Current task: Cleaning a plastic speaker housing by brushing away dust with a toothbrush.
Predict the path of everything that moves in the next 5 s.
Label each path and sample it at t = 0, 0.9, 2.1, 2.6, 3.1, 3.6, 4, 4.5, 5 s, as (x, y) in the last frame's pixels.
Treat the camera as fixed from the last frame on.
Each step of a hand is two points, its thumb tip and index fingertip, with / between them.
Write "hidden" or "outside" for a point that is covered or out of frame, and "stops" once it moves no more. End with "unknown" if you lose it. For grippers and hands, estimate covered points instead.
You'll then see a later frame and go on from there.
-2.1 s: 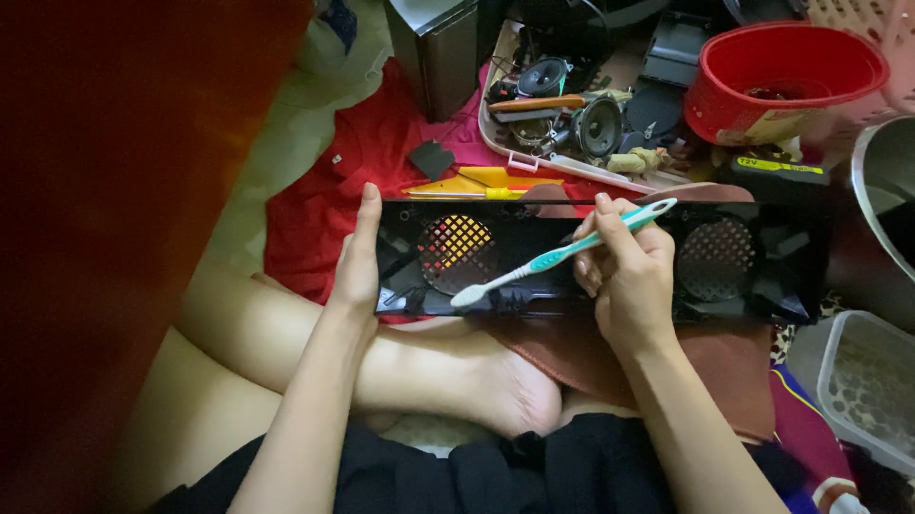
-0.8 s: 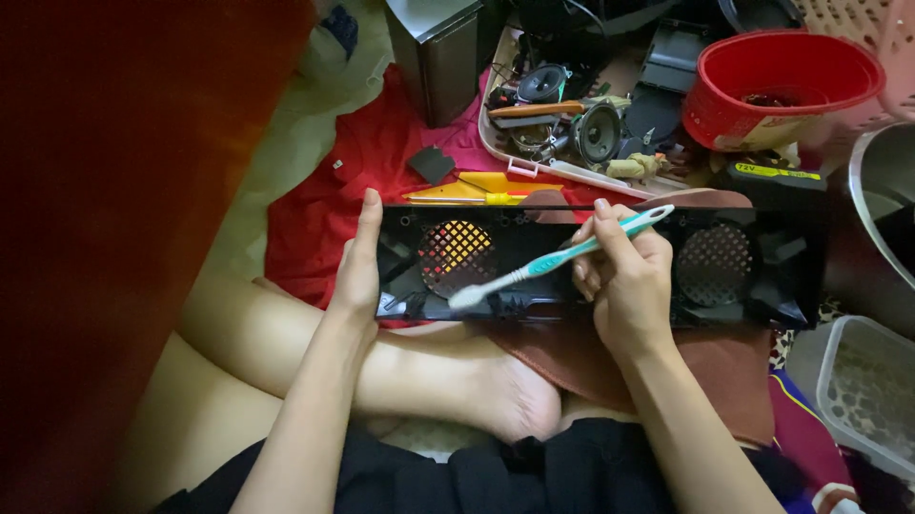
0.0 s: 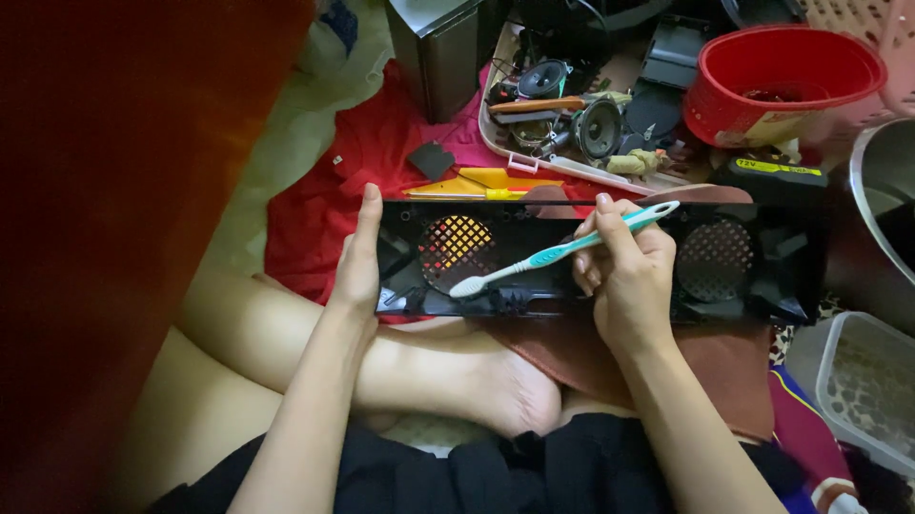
white and teal toothbrush: (563, 251) (598, 241) (592, 250) (591, 249) (588, 243) (590, 249) stops
right hand: (608, 194)/(586, 230) (650, 186)/(627, 220) (642, 199)/(624, 231) (642, 197)/(622, 229) (640, 196)/(617, 232) stops

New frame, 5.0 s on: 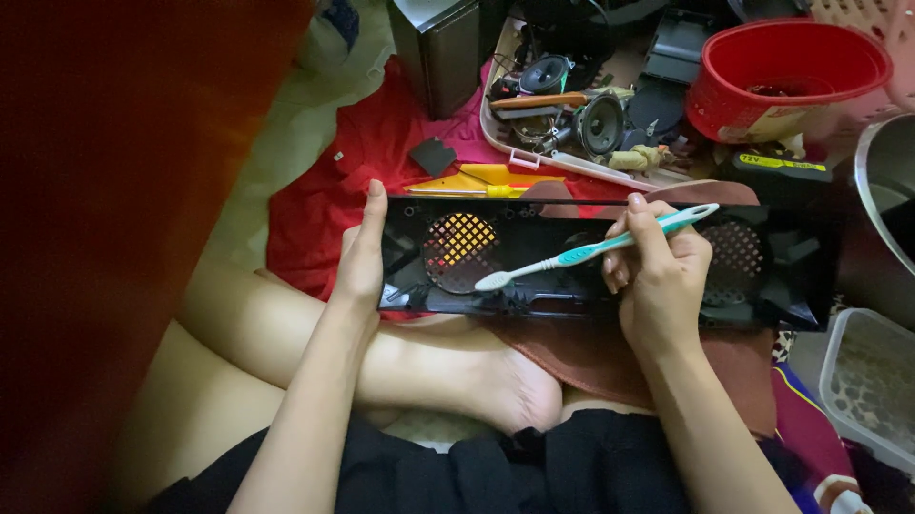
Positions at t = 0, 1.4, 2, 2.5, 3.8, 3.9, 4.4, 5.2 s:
white and teal toothbrush: (593, 250) (597, 245) (544, 238) (555, 243) (652, 221) (677, 226) (678, 235) (670, 228)
black plastic speaker housing: (600, 263) (596, 260) (599, 257) (602, 270) (666, 251) (683, 256) (689, 253) (682, 247)
left hand: (381, 188)/(414, 225) (380, 186)/(413, 225) (388, 185)/(419, 222) (391, 191)/(423, 229) (479, 175)/(495, 218) (483, 175)/(494, 233) (461, 226)/(464, 239) (484, 249)/(492, 248)
right hand: (640, 198)/(620, 233) (652, 193)/(636, 222) (576, 209)/(560, 221) (602, 216)/(580, 226) (720, 197)/(694, 206) (748, 211)/(727, 210) (747, 219)/(726, 219) (736, 210)/(709, 211)

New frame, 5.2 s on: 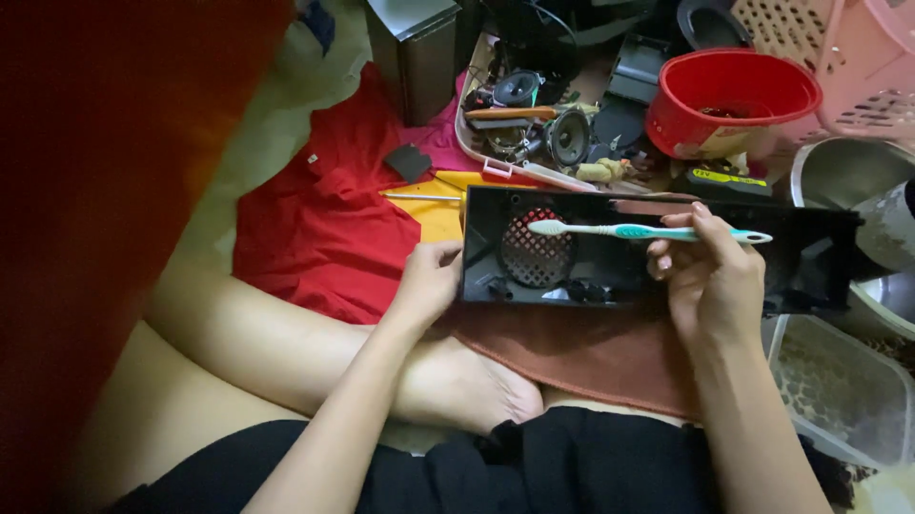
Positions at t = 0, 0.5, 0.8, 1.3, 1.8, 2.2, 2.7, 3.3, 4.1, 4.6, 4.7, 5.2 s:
white and teal toothbrush: (646, 231) (652, 233) (648, 233) (646, 227) (604, 225) (601, 220) (600, 228) (595, 218) (589, 222) (595, 221) (593, 220) (581, 223)
brown cloth: (600, 346) (600, 345) (588, 346) (580, 342) (573, 337) (577, 338) (591, 329) (585, 333) (585, 332) (592, 333) (587, 329) (582, 325)
left hand: (470, 250)/(477, 250) (434, 238)/(447, 252) (416, 239)/(438, 247) (427, 292)/(446, 243) (448, 255)/(452, 227) (449, 255)/(456, 226) (464, 260)/(463, 230) (469, 251)/(454, 228) (465, 246)/(452, 227) (410, 233)/(423, 235) (433, 265)/(436, 260) (409, 230)/(431, 224)
right hand: (704, 215)/(680, 215) (708, 218)/(685, 216) (706, 219)/(685, 214) (706, 206)/(679, 213) (655, 200)/(632, 210) (658, 197)/(624, 203) (647, 207)/(623, 213) (645, 191)/(621, 203) (633, 199)/(612, 205) (641, 199)/(620, 211) (638, 196)/(619, 206) (622, 201)/(603, 206)

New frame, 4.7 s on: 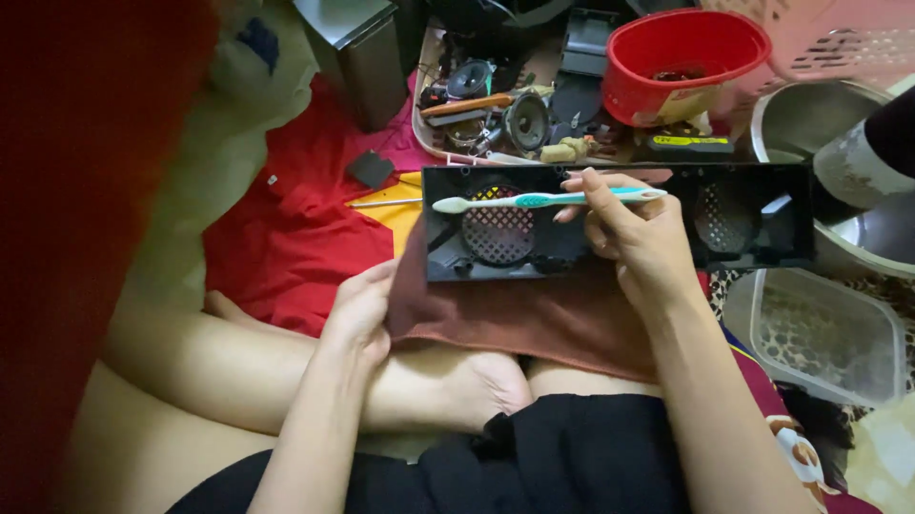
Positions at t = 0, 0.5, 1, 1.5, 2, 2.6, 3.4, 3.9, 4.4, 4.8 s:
brown cloth: (550, 310) (546, 310) (545, 305) (548, 302) (543, 297) (542, 297) (533, 303) (543, 296) (547, 302) (549, 309)
left hand: (404, 264)/(407, 258) (370, 232)/(394, 223) (419, 247)/(395, 207) (418, 242)/(391, 208) (411, 241)/(384, 199) (410, 239)/(399, 205) (388, 237)/(386, 229) (426, 269)/(419, 252) (435, 260)/(437, 246) (438, 294)/(439, 266)

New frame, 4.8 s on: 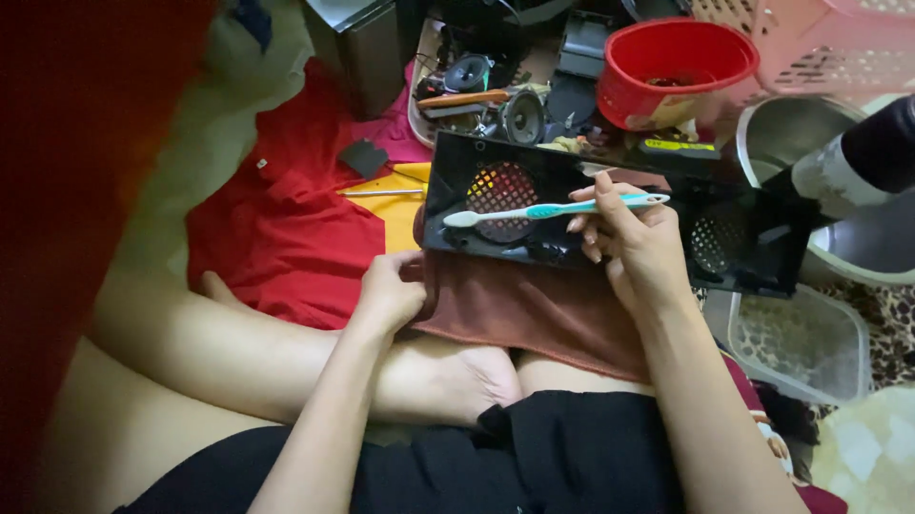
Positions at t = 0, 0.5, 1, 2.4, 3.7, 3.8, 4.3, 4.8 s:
white and teal toothbrush: (558, 210) (554, 205) (547, 203) (540, 200) (512, 213) (510, 215) (505, 210) (463, 210)
black plastic speaker housing: (615, 216) (611, 215) (600, 211) (596, 214) (593, 225) (596, 231) (588, 225) (525, 219)
brown cloth: (543, 304) (540, 301) (526, 300) (520, 300) (530, 300) (532, 301) (523, 301) (498, 306)
left hand: (434, 287)/(435, 259) (418, 276)/(432, 267) (362, 217)/(379, 216) (379, 196)/(397, 193) (398, 223)/(397, 210) (405, 228)/(402, 211) (401, 227)/(391, 208) (331, 212)/(320, 198)
right hand: (600, 175)/(578, 193) (598, 169)/(576, 189) (591, 169)/(570, 188) (590, 165)/(567, 184) (528, 198)/(532, 200) (526, 195)/(530, 198) (526, 189)/(535, 190) (487, 191)/(494, 190)

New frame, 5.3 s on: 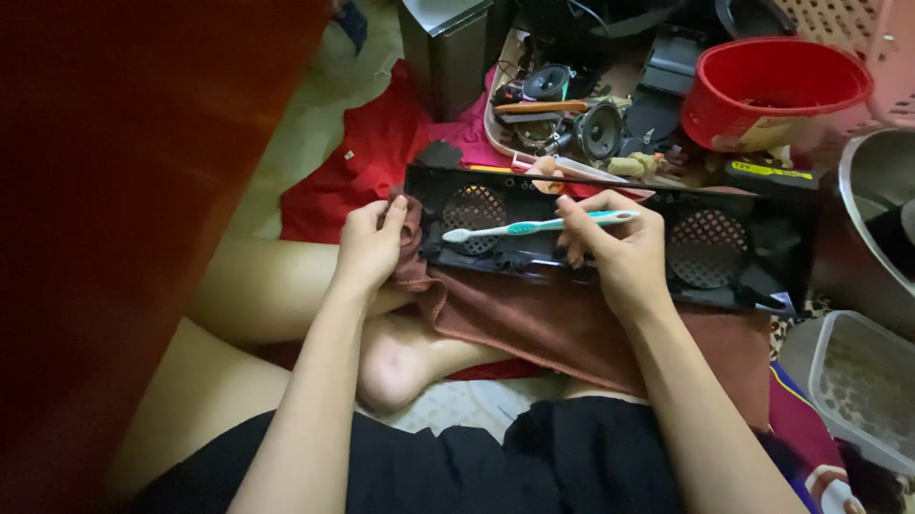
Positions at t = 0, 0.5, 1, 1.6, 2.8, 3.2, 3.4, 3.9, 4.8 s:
white and teal toothbrush: (540, 226) (556, 223) (591, 206) (856, 203) (812, 129) (826, 140) (839, 140) (833, 155) (888, 126)
black plastic speaker housing: (598, 238) (600, 241) (598, 236) (782, 244) (711, 147) (695, 120) (711, 113) (722, 145) (696, 130)
brown cloth: (565, 321) (567, 323) (571, 335) (648, 296) (546, 159) (532, 132) (543, 123) (558, 151) (535, 132)
left hand: (411, 203)/(405, 213) (418, 206)/(408, 213) (420, 197)/(419, 216) (671, 141)/(640, 143) (636, 21)/(566, 41) outside outside (641, 15)/(583, 35) outside
right hand: (563, 203)/(565, 214) (586, 192)/(573, 211) (614, 189)/(603, 202) outside/(888, 200) (893, 102)/(854, 118) outside/(875, 129) outside/(892, 130) outside/(871, 155) outside

